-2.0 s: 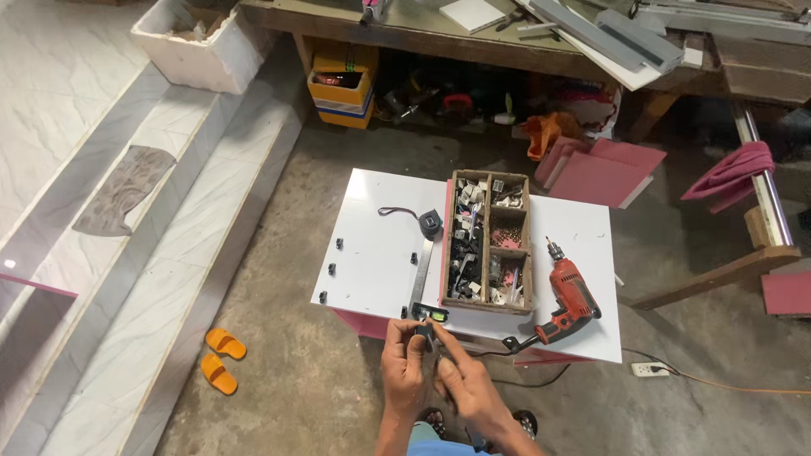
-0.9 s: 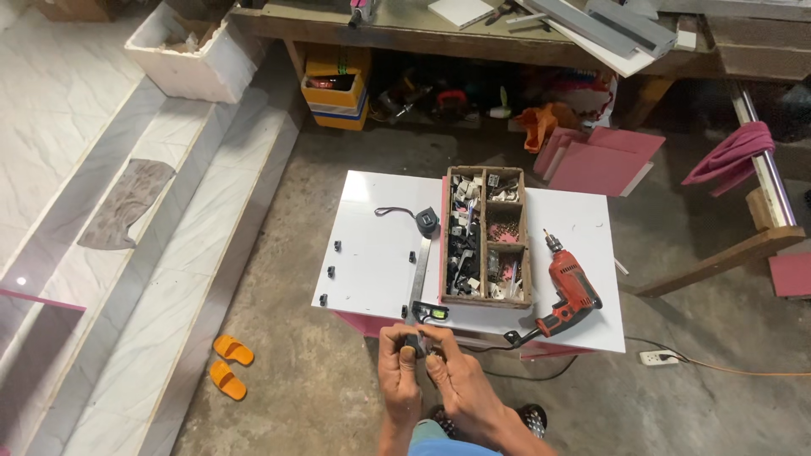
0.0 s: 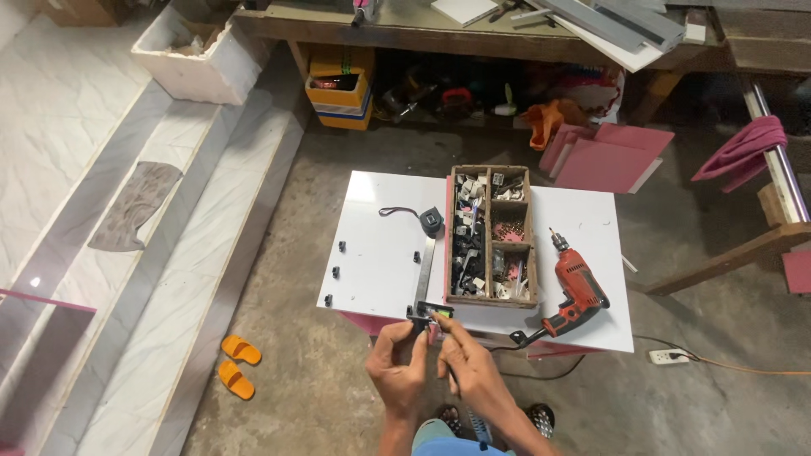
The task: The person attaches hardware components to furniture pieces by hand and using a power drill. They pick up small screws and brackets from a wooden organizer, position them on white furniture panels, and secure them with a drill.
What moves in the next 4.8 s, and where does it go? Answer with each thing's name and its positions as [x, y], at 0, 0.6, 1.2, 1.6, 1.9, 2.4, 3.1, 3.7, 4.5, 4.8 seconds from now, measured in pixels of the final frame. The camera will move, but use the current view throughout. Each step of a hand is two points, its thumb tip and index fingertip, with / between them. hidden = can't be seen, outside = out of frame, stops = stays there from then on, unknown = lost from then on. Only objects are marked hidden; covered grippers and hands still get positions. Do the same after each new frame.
gray utility knife: [461, 393] [452, 386] [463, 389] [465, 392] [463, 392] [516, 356] [504, 362] [502, 397] stops
small black plastic bracket: [418, 327] [423, 335] [432, 330] [438, 329] [439, 330] [450, 367] [479, 326] [469, 323] [482, 330] [484, 329]
left hand: [421, 334]/[413, 331] [428, 340]/[425, 324] [435, 335]/[432, 322] [436, 335]/[441, 321] [437, 334]/[439, 317] [452, 377]/[454, 357] [470, 331]/[476, 323] [464, 326]/[466, 319] [474, 330]/[479, 327] [474, 328]/[480, 325]
right hand: [444, 339]/[431, 313] [438, 342]/[428, 313] [444, 336]/[428, 315] [448, 335]/[434, 317] [449, 330]/[434, 318] [506, 300]/[501, 319] [482, 343]/[487, 337] [509, 347]/[496, 316] [502, 338]/[471, 318] [503, 338]/[475, 315]

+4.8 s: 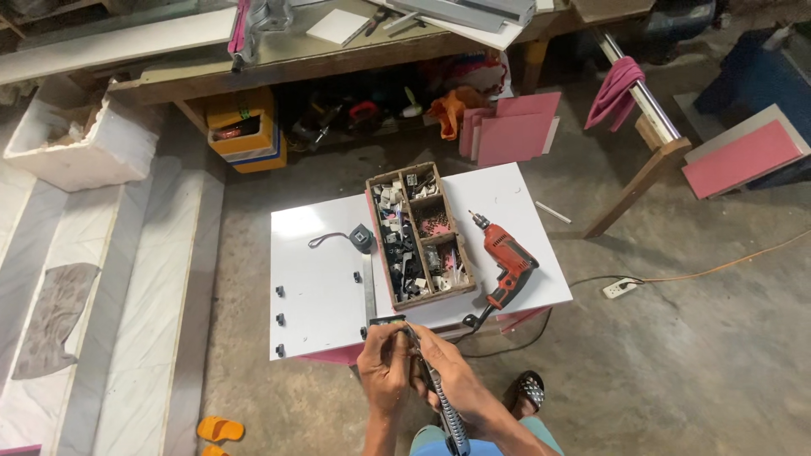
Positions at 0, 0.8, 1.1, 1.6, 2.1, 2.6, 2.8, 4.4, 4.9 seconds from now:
gray utility knife: [440, 395] [436, 389] [434, 388] [438, 390] [441, 388] [437, 389] [436, 389] [467, 257] [474, 255]
left hand: [399, 336]/[404, 331] [400, 331]/[409, 330] [402, 331]/[407, 340] [408, 332]/[412, 347] [404, 327]/[408, 333] stops
right hand: [423, 337]/[398, 323] [418, 331]/[393, 323] [414, 330]/[393, 322] [417, 322]/[411, 342] [418, 322]/[409, 338] [414, 321]/[404, 335] [415, 321]/[406, 338] [466, 251]/[469, 243] [518, 282]/[544, 292]

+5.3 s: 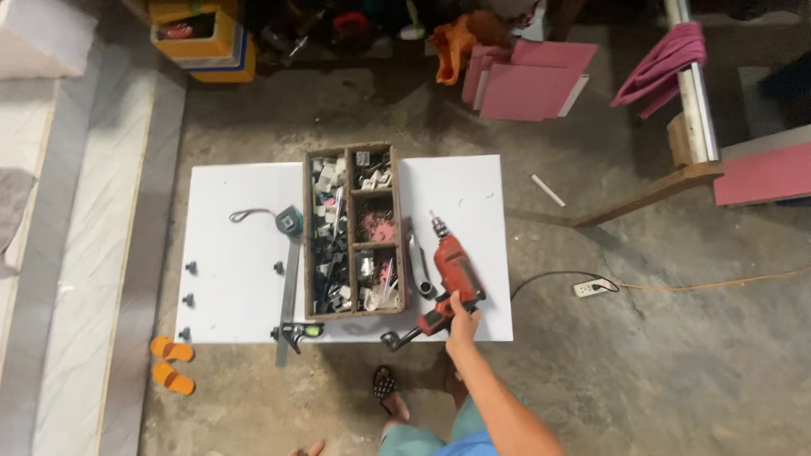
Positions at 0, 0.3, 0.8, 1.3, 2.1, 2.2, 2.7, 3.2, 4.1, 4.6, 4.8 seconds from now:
red power drill: [457, 272] [462, 268] [526, 337] [572, 326] [492, 350] [497, 352] [568, 358] [639, 324] [637, 305] [619, 286] [605, 269]
small black plastic bracket: hidden [330, 417] hidden hidden hidden hidden [472, 251] [470, 264] [483, 259] [494, 259] [495, 259]
small brass screw: hidden hidden hidden hidden [424, 228] [432, 228] [498, 251] [538, 241] [524, 250] stops
right hand: [456, 290]/[466, 299] [475, 279]/[459, 284] [540, 387]/[530, 344] [574, 382]/[566, 331] [487, 398]/[494, 339] [489, 398]/[501, 342] [568, 411]/[554, 365] [644, 374]/[625, 326] [654, 342]/[640, 298] [639, 329]/[618, 289] [621, 305]/[611, 271]

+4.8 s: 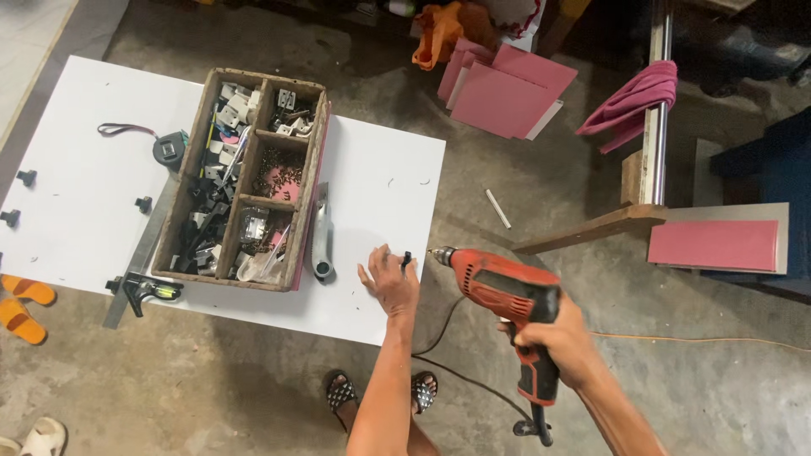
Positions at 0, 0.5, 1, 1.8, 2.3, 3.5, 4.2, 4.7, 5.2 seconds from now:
red power drill: [507, 291] [481, 267] [470, 259] [441, 238] [418, 228] [430, 233] [425, 235] stops
small brass screw: [428, 251] [413, 247] [409, 247] hidden hidden hidden hidden hidden hidden
right hand: [518, 341]/[518, 298] [493, 309]/[490, 264] [484, 299]/[477, 255] [444, 272]/[439, 222] [431, 251]/[431, 213] [453, 257]/[440, 212] [432, 261]/[435, 215] [448, 266]/[434, 229] [455, 261]/[437, 222]

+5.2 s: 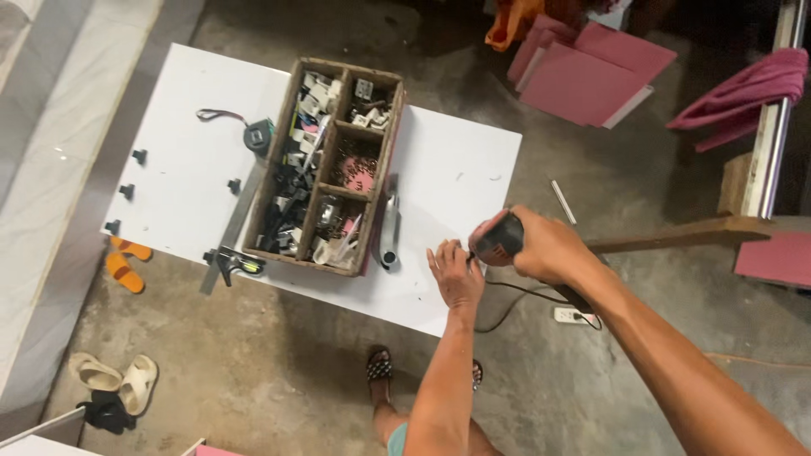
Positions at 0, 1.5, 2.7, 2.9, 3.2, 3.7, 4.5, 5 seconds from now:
red power drill: [499, 239] [430, 380] [365, 347] [384, 306] [402, 269] [408, 255] [380, 272] [380, 272]
gray utility knife: [390, 224] [390, 224] [390, 224] [390, 224] [390, 224] [390, 224] [386, 208] [364, 216]
small black plastic bracket: hidden hidden hidden hidden hidden [249, 214] [199, 319] [156, 274]
small brass screw: hidden hidden [346, 243] [392, 213] [410, 184] [407, 173] [397, 180] [397, 180]
left hand: [473, 262]/[468, 259] [343, 205]/[346, 204] [365, 246]/[368, 243] [305, 246]/[322, 231] [286, 223]/[299, 210] [248, 211]/[252, 208] [192, 310]/[200, 304] [144, 280]/[155, 266]
right hand: [527, 265]/[510, 222] [429, 424]/[426, 379] [362, 395]/[366, 348] [378, 349]/[384, 317] [397, 299]/[402, 284] [399, 274]/[404, 269] [377, 226]/[384, 227] [363, 196]/[364, 201]

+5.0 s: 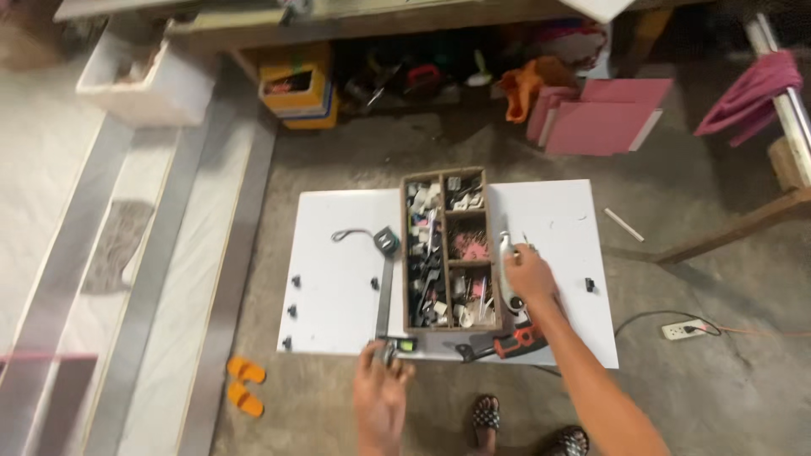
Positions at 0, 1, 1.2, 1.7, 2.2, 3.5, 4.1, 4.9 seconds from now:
gray utility knife: [509, 272] outside outside outside [481, 425] [470, 401] [527, 422] [499, 444]
small black plastic bracket: [387, 355] [449, 347] [448, 349] [451, 354] [447, 354] [442, 357] [439, 349] [446, 350]
left hand: [382, 361]/[382, 349] [449, 354]/[443, 346] [448, 355]/[443, 349] [451, 361]/[445, 355] [443, 360]/[439, 352] [430, 364]/[437, 352] [441, 353]/[438, 343] [450, 359]/[440, 344]
right hand: [510, 256]/[506, 260] [485, 389]/[452, 335] [484, 395]/[450, 338] [484, 402]/[453, 342] [464, 405]/[452, 341] [450, 377]/[442, 346] [500, 329]/[476, 310] [463, 370]/[451, 322]

